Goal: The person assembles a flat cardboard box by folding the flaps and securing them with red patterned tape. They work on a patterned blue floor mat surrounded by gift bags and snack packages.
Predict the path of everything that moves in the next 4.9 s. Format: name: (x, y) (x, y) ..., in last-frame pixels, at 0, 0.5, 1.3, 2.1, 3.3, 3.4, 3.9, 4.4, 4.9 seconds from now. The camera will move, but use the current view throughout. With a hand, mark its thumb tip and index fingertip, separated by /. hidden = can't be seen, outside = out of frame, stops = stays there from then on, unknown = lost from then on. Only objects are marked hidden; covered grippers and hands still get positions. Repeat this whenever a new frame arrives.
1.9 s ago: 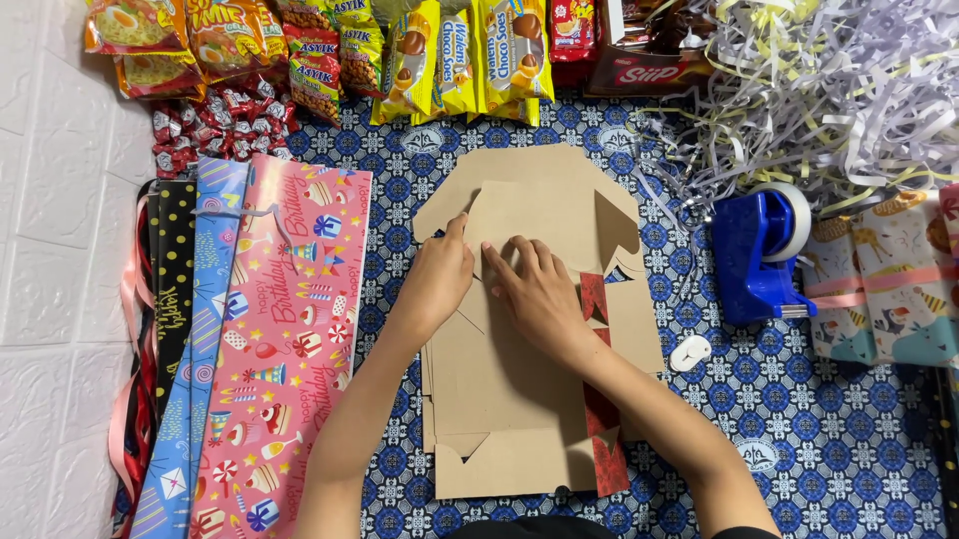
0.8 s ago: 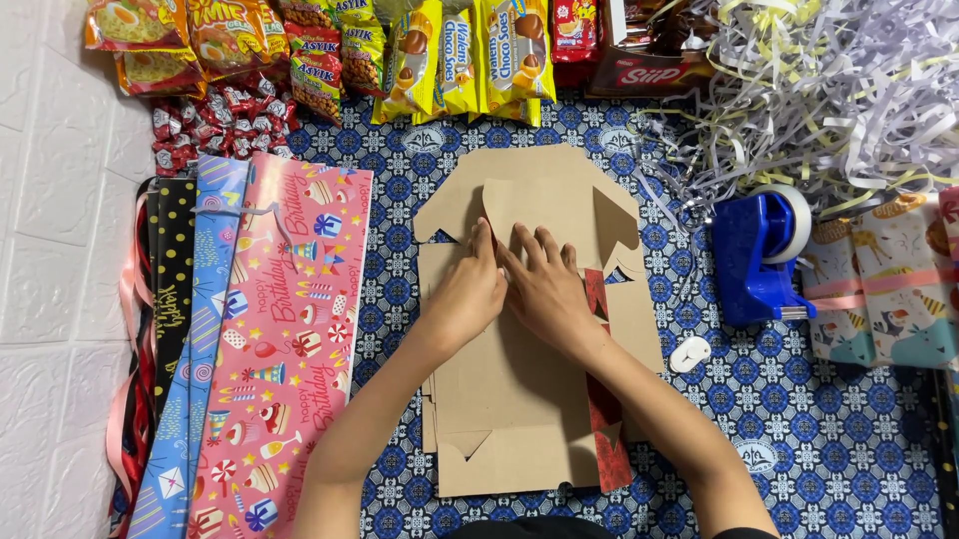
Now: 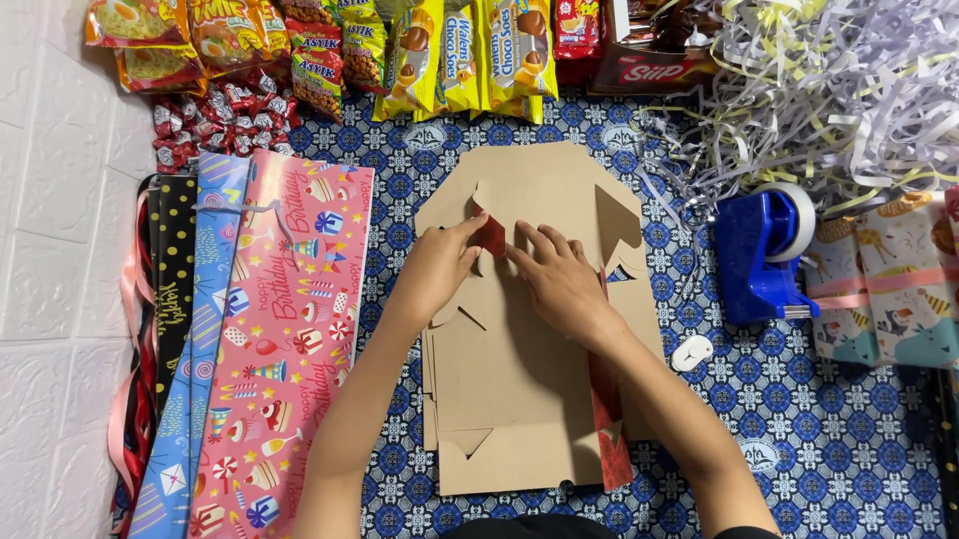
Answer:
left hand: (472, 253)/(486, 222) (478, 250)/(479, 208) (490, 256)/(492, 227) (480, 249)/(487, 224) (483, 251)/(490, 224) (480, 250)/(491, 224) (491, 240)/(488, 206) (483, 244)/(481, 205) (481, 264)/(486, 225)
right hand: (532, 275)/(504, 253) (532, 272)/(506, 248) (529, 269)/(525, 219) (523, 267)/(503, 228) (519, 279)/(496, 251) (518, 281)/(496, 258) (516, 294)/(494, 281) stops

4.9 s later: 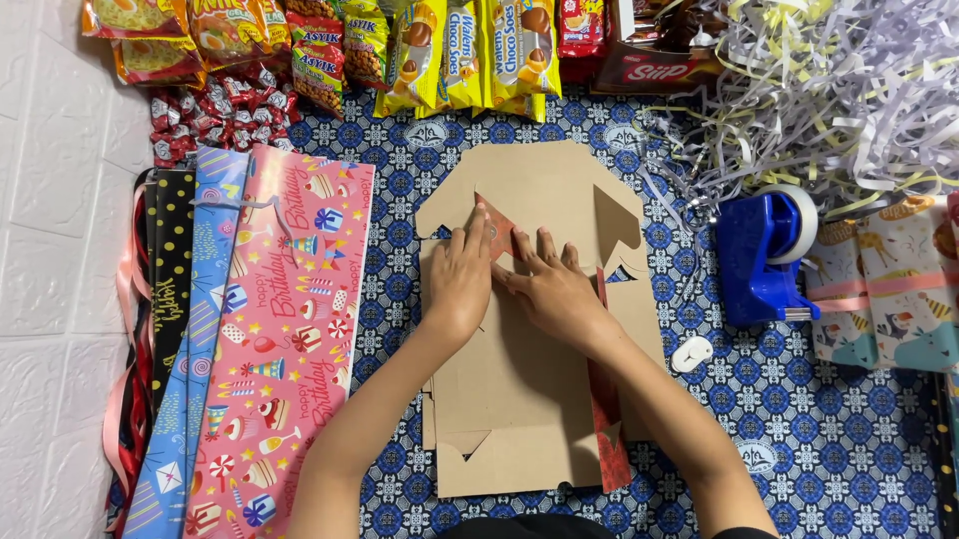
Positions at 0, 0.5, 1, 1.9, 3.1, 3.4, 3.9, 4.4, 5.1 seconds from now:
left hand: (481, 262)/(486, 222) (474, 265)/(485, 220) (473, 260)/(484, 242) (479, 277)/(482, 248) (478, 312)/(479, 277) (477, 313)/(476, 284) (485, 304)/(482, 276) (488, 317)/(479, 283) (491, 328)/(481, 290)
right hand: (514, 290)/(492, 274) (523, 281)/(497, 263) (512, 229)/(478, 201) (499, 236)/(479, 204) (483, 229)/(477, 201) (477, 255)/(476, 220) (499, 275)/(482, 252) (483, 265)/(481, 238) (475, 259)/(476, 201)

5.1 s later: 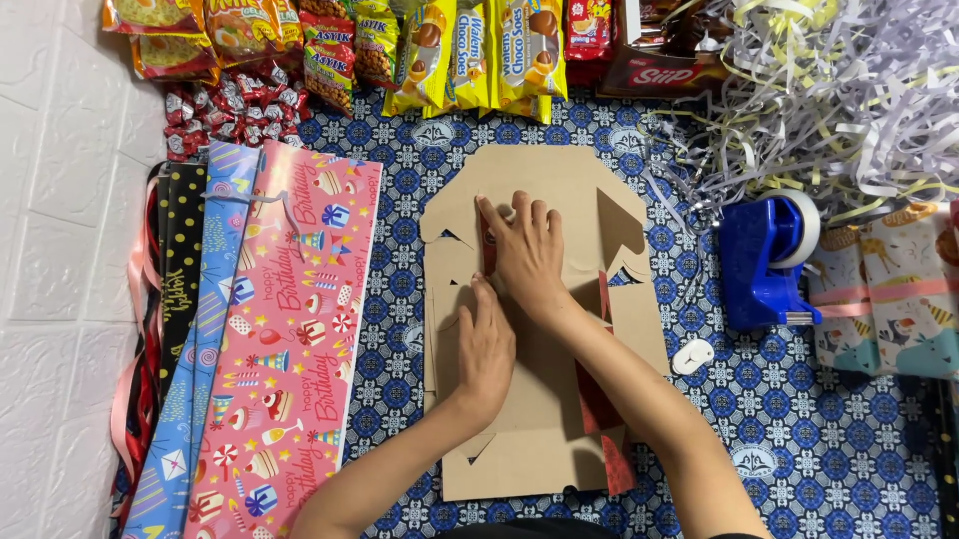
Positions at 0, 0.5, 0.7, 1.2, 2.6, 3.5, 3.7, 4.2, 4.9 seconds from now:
flat cardboard box with red patterned flaps: (533, 338) (531, 334) (529, 332) (529, 324) (533, 368) (538, 385) stops
left hand: (494, 327)/(486, 289) (499, 311)/(492, 283) (512, 277)/(485, 238) (470, 237)/(462, 206) (515, 250)/(519, 214) (516, 224)/(522, 204) (512, 253)/(511, 230) (509, 253)/(510, 236) (505, 251)/(509, 252)
right hand: (480, 258)/(482, 201) (502, 232)/(498, 203) (517, 236)/(513, 210) (559, 211)/(563, 173) (563, 268)/(574, 221) (553, 275)/(567, 222) (555, 272)/(568, 223) (586, 241)/(576, 225) (588, 241)/(584, 241)

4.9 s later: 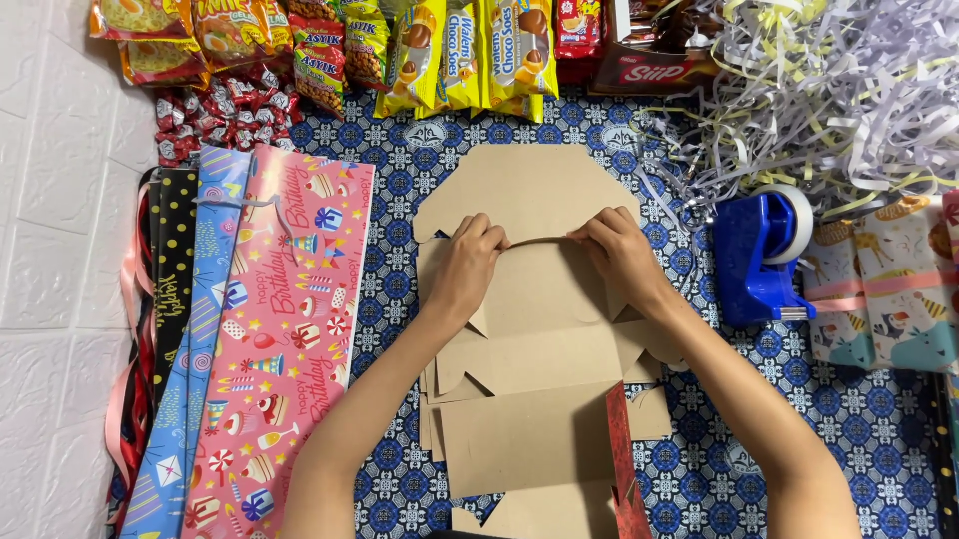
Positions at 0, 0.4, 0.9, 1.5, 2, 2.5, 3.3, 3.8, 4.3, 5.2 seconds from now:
flat cardboard box with red patterned flaps: (536, 379) (539, 383) (539, 383) (538, 385) (540, 382) (538, 382) (537, 383) (532, 357) (522, 283) (521, 286)
left hand: (497, 251)/(501, 252) (503, 264)/(506, 264) (505, 285)/(519, 255) (505, 285)/(504, 256) (505, 283)/(498, 254) (505, 284)/(484, 256) (512, 288)/(533, 261) (514, 284)/(537, 260) (484, 267)/(482, 248) (451, 274)/(434, 233)
right hand: (581, 240)/(577, 239) (580, 247)/(575, 249) (554, 271)/(534, 245) (573, 272)/(551, 252) (594, 267)/(566, 249) (600, 263)/(588, 244) (569, 271)/(558, 245) (563, 198)/(565, 193) (548, 181)/(541, 166) (559, 418)/(500, 390)

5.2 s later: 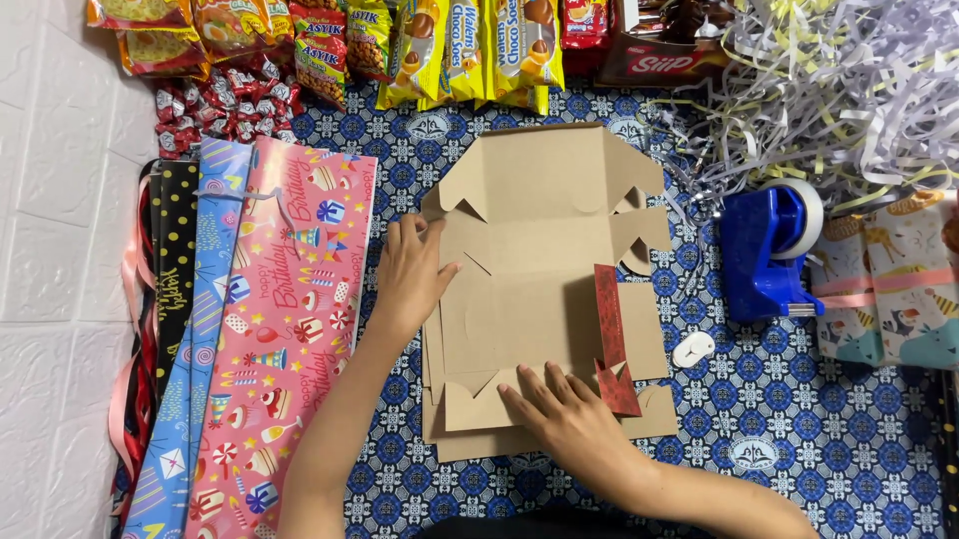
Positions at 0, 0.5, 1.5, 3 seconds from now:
left hand: (456, 269)/(440, 228) (451, 258)/(438, 234) (461, 252)/(462, 259) (512, 300)/(509, 249)
right hand: (565, 415)/(505, 387) (531, 429)/(506, 392) (535, 281)/(508, 255) (555, 251)/(533, 218)

